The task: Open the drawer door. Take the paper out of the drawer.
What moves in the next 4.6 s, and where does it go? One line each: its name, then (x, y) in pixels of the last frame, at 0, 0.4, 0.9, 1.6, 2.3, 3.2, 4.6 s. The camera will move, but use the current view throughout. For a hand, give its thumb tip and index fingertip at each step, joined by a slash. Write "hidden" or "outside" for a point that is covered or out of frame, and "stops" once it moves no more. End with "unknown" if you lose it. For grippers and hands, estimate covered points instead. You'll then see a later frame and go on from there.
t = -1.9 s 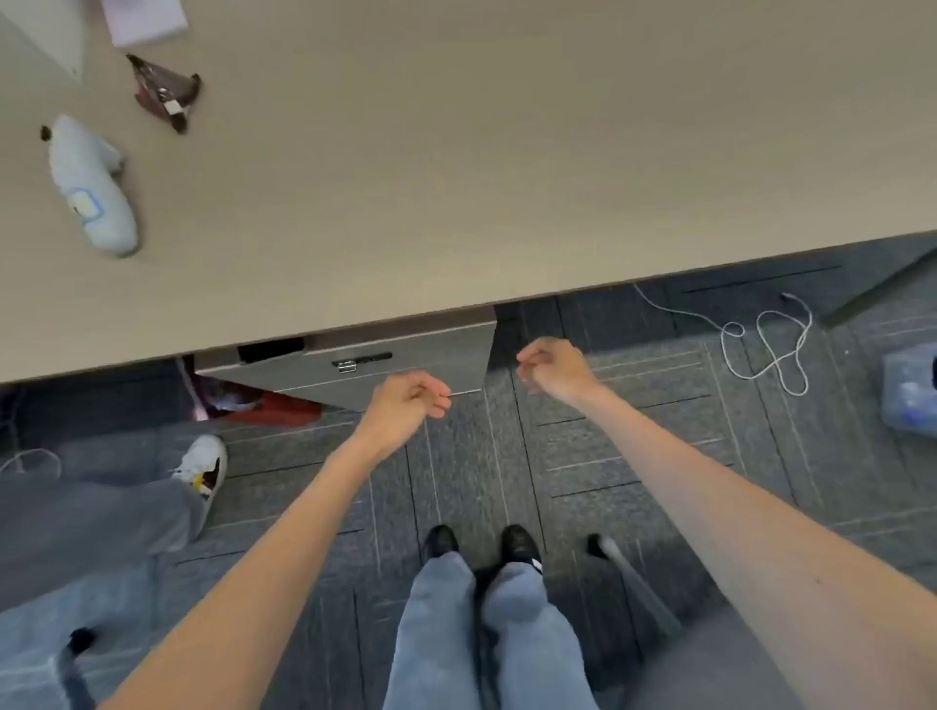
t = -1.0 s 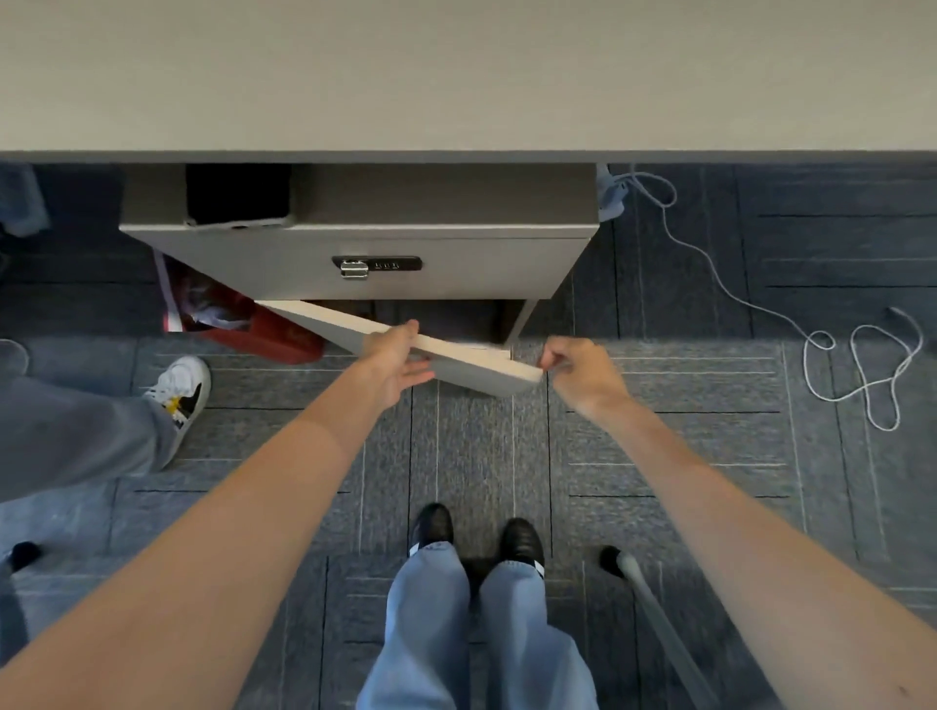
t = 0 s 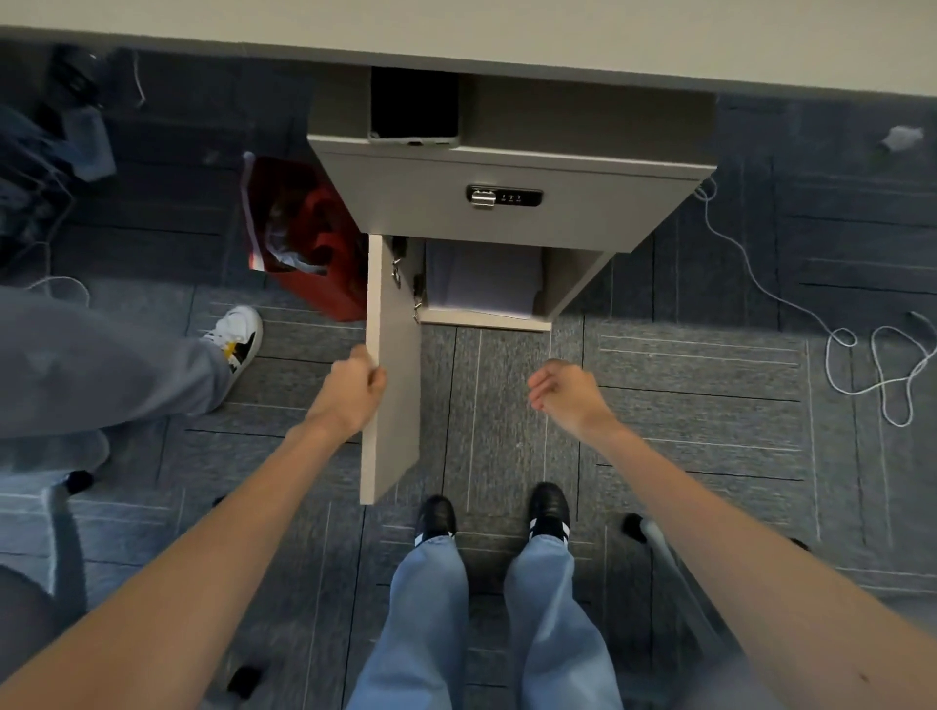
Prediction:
beige cabinet door: (391, 373) (367, 371) (376, 325) stops
left hand: (378, 366)/(367, 377) (342, 377)/(338, 355) (433, 321)/(449, 300) (462, 279)/(463, 260) (471, 274)/(465, 276) (454, 276)/(424, 260) (450, 263)/(442, 253)
right hand: (546, 399)/(528, 392) (521, 394)/(503, 387) (536, 346)/(519, 344) (525, 286)/(533, 273) (514, 286)/(529, 277) (502, 262)/(520, 261) (510, 253)/(508, 249)

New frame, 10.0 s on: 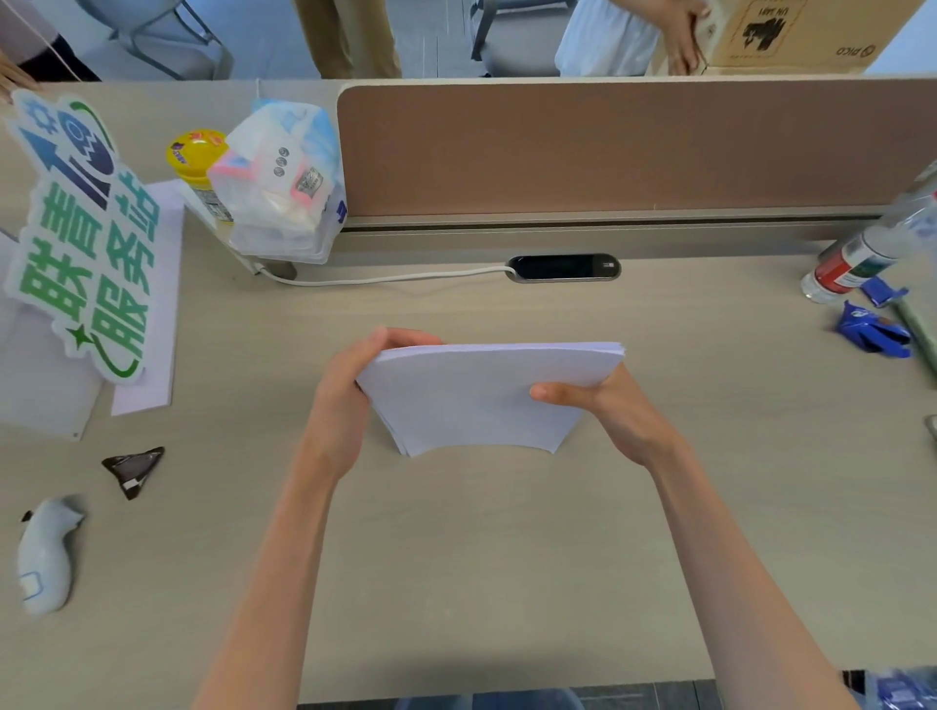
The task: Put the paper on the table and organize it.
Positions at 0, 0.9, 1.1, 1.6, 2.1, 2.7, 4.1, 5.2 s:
stack of white paper: (485, 394) (485, 395) (481, 394) (485, 398) (479, 401) (399, 420) (389, 413) (389, 419)
left hand: (384, 331)/(438, 349) (445, 401)/(443, 377) (441, 403)/(445, 377) (431, 402)/(444, 365) (428, 388)/(436, 368) (345, 344)/(357, 348) (300, 444)/(312, 435) (357, 387)/(356, 353)
right hand: (534, 394)/(532, 363) (562, 344)/(546, 336) (583, 316)/(557, 320) (565, 401)/(545, 356) (529, 380)/(524, 354) (433, 362)/(435, 360) (452, 445)/(454, 430) (400, 387)/(414, 352)

